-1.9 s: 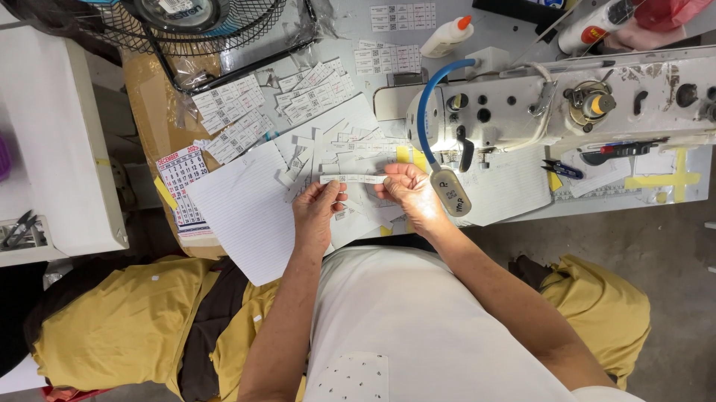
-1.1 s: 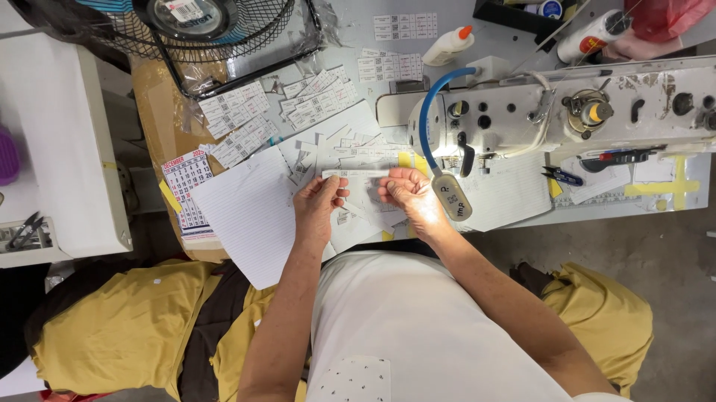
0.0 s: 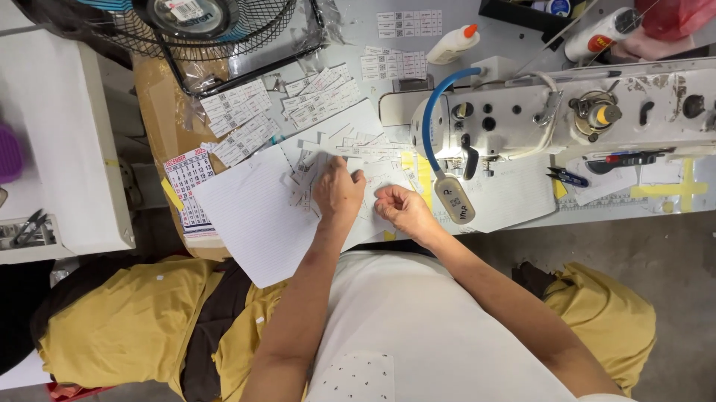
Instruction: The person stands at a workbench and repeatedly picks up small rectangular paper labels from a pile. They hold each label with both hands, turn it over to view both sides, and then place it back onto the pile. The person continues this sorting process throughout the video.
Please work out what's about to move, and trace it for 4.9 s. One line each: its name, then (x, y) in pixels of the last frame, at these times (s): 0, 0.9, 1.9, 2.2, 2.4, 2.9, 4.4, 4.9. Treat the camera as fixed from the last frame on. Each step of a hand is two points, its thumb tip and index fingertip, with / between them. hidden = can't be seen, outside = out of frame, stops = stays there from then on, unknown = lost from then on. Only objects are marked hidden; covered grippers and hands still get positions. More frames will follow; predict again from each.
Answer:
white printed label: hidden (368, 194) (362, 191) (359, 191) (357, 189) (359, 189) (353, 195) (360, 199)
left hand: (359, 171)/(344, 168) (347, 196)/(348, 180) (339, 198)/(340, 184) (333, 195)/(332, 179) (332, 188)/(323, 174) (369, 186)/(366, 193) (366, 195)/(368, 204) (368, 197)/(371, 208)
right hand: (377, 206)/(376, 197) (371, 185)/(376, 188) (384, 179)/(386, 180) (388, 181)/(382, 182) (387, 181)/(380, 182) (378, 188)/(376, 184) (370, 196)/(377, 198) (385, 202)/(380, 197)

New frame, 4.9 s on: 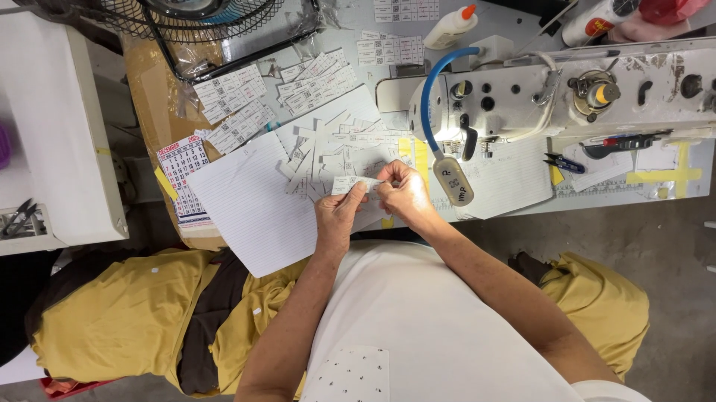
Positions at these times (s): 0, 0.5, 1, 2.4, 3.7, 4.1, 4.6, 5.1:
white printed label: (357, 185) (347, 183) (344, 181) (347, 169) (349, 167) (342, 165) (340, 157) (373, 45)
left hand: (365, 182)/(368, 193) (351, 178)/(355, 188) (331, 180)/(331, 189) (315, 173)/(313, 173) (321, 171)/(308, 160) (318, 172)/(307, 162) (322, 161)/(318, 158) (383, 77)/(388, 70)
right hand: (382, 188)/(377, 183) (377, 188)/(378, 187) (369, 177)/(371, 182) (373, 163)/(375, 157) (383, 161)/(389, 151) (381, 160)/(388, 151) (377, 182)/(378, 168) (378, 189)/(378, 165)

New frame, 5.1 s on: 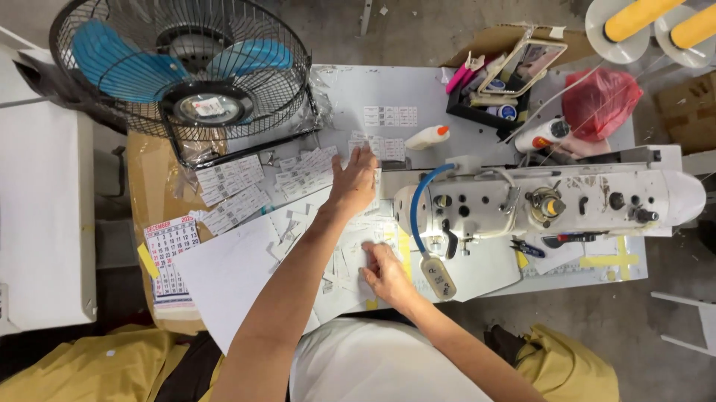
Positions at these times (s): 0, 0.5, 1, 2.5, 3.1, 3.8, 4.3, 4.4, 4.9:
white printed label: (362, 145) (386, 139) (343, 131) stops
white glue bottle with orange cap: (426, 137) (426, 137) (426, 137) (469, 127) (447, 155) (456, 160) (478, 132) (474, 132) (473, 109)
left hand: (371, 173)/(375, 167) (394, 177)/(396, 162) (321, 126)/(321, 125) (453, 139)/(461, 128) (401, 140)/(403, 118) (450, 159)/(460, 153) (463, 140)/(471, 139) (455, 139)/(464, 134) (459, 132)/(465, 119)

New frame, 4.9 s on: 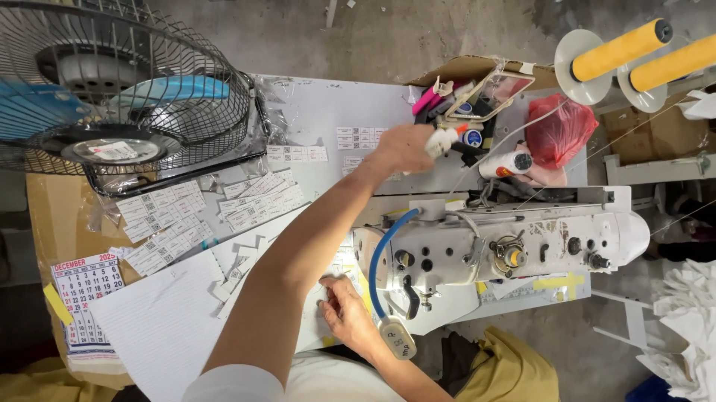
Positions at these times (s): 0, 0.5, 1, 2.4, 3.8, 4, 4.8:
white glue bottle with orange cap: (441, 141) (435, 156) (431, 163) stops
left hand: (425, 163)/(432, 148) (420, 167)/(433, 138) (268, 273)/(272, 267) (300, 310)/(303, 299) (298, 315)/(299, 293) (297, 314)/(298, 294) (299, 314)/(291, 291)
right hand: (324, 304)/(320, 285) (326, 302)/(321, 285) (346, 292)/(347, 282) (337, 294)/(342, 297) (347, 299)/(348, 300) stops

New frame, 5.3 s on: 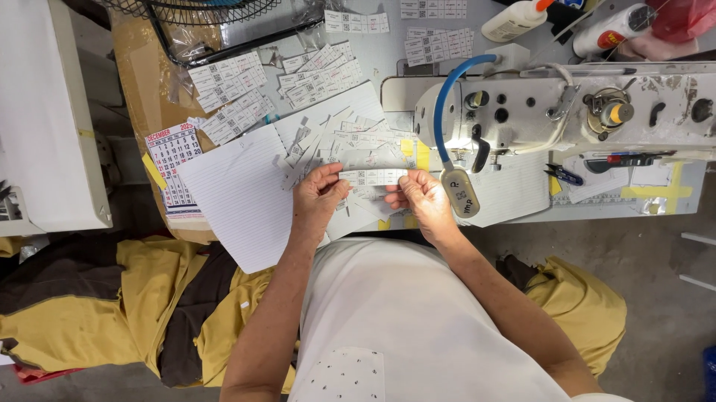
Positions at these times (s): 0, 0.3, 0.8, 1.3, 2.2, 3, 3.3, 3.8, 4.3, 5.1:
white printed label: (373, 176) (369, 177) (367, 176) (340, 171) (291, 151) (274, 143) (272, 140) (255, 128) (242, 119) (242, 119)
left hand: (346, 183)/(340, 166) (342, 182)/(336, 166) (340, 180)/(335, 167) (316, 177)/(315, 169) (269, 164)/(264, 156) (251, 159)/(245, 152) (246, 158)/(240, 151) (233, 147)/(227, 140) (219, 134)/(194, 122) (364, 185)/(361, 168)
right hand: (402, 175)/(396, 178) (399, 176)/(391, 178) (398, 177)/(391, 177) (386, 180)/(382, 180) (385, 186)/(382, 185) (385, 187)/(382, 185) (385, 187)/(383, 185) (385, 187)/(382, 184) (393, 186)/(390, 182) (381, 187)/(389, 172)

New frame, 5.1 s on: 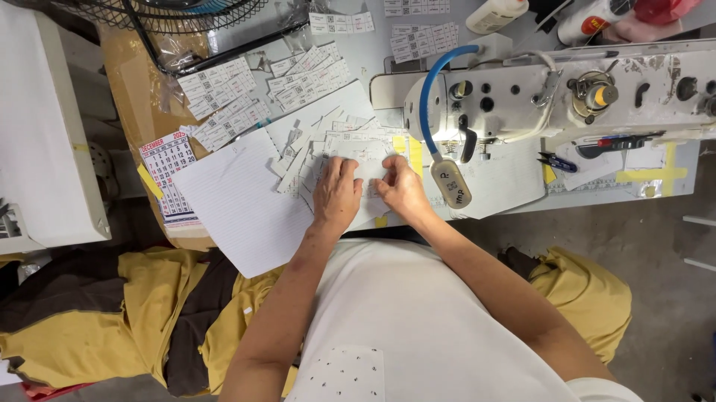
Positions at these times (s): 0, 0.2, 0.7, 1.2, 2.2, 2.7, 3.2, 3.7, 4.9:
wide white printed label: hidden hidden (373, 165) (370, 164) (357, 166) (359, 166) (372, 161) (356, 174) (358, 157)
left hand: (359, 183)/(354, 167) (359, 184)/(355, 168) (352, 192)/(347, 161) (349, 170)/(349, 172) (328, 163)/(325, 146) (329, 160)/(330, 152) (325, 157)/(319, 147) (344, 175)/(342, 177) (333, 153)/(333, 158)
right hand: (375, 184)/(383, 169) (366, 180)/(380, 168) (384, 169)/(387, 175) (385, 167)/(383, 177) (382, 161)/(383, 152) (384, 153)/(382, 153) (398, 147)/(394, 150) (385, 158)/(385, 162) (385, 146)/(387, 152)

